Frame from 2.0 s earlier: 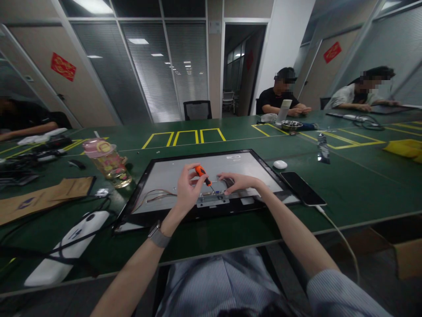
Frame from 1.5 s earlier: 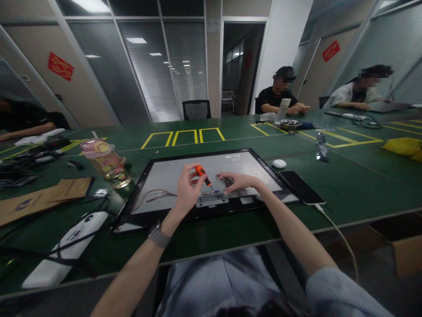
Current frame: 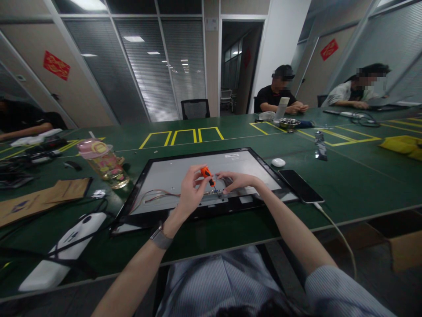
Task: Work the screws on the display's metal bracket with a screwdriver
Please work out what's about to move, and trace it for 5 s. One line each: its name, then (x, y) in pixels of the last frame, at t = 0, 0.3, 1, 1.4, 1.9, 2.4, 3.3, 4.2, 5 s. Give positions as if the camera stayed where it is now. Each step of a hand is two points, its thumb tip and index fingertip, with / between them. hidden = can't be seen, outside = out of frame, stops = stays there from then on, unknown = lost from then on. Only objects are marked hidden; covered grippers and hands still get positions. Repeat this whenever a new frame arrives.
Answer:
orange and black screwdriver: (209, 178) (211, 177) (212, 172) (206, 175) (205, 177) (208, 176) (207, 175) (203, 175) (282, 249)
left hand: (210, 179)/(207, 167) (210, 178)/(208, 166) (211, 169)/(211, 161) (205, 172)/(205, 163) (208, 173)/(203, 165) (207, 174)/(207, 162) (202, 169)/(204, 159) (203, 169)/(205, 163) (265, 244)/(281, 237)

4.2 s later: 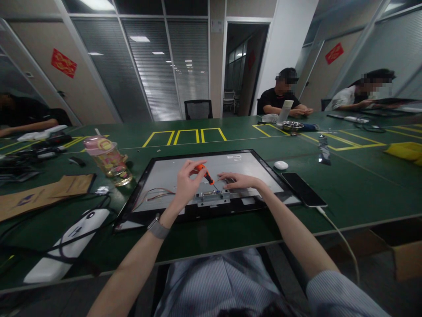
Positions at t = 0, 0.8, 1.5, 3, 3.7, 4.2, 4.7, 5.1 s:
orange and black screwdriver: (206, 175) (284, 252) (219, 171) (180, 163) stops
left hand: (206, 170)/(208, 163) (266, 247)/(283, 240) (217, 179)/(218, 174) (186, 162)/(169, 149) (188, 164)/(170, 149) stops
right hand: (223, 189)/(217, 181) (224, 189)/(217, 182) (223, 190)/(217, 182) (229, 196)/(223, 196) (224, 195)/(223, 199) stops

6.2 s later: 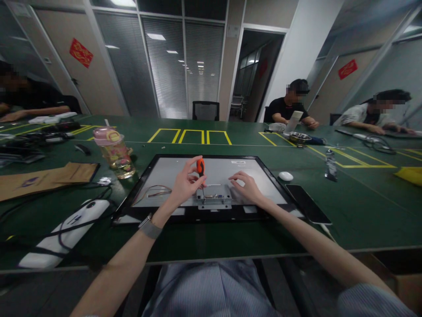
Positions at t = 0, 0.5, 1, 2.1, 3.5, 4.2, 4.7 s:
orange and black screwdriver: (200, 171) (204, 176) (197, 176) stops
left hand: (207, 178)/(200, 158) (208, 184)/(207, 165) (196, 167)/(199, 162) stops
right hand: (231, 182)/(228, 181) (223, 178)/(220, 173) (225, 201)/(217, 183) stops

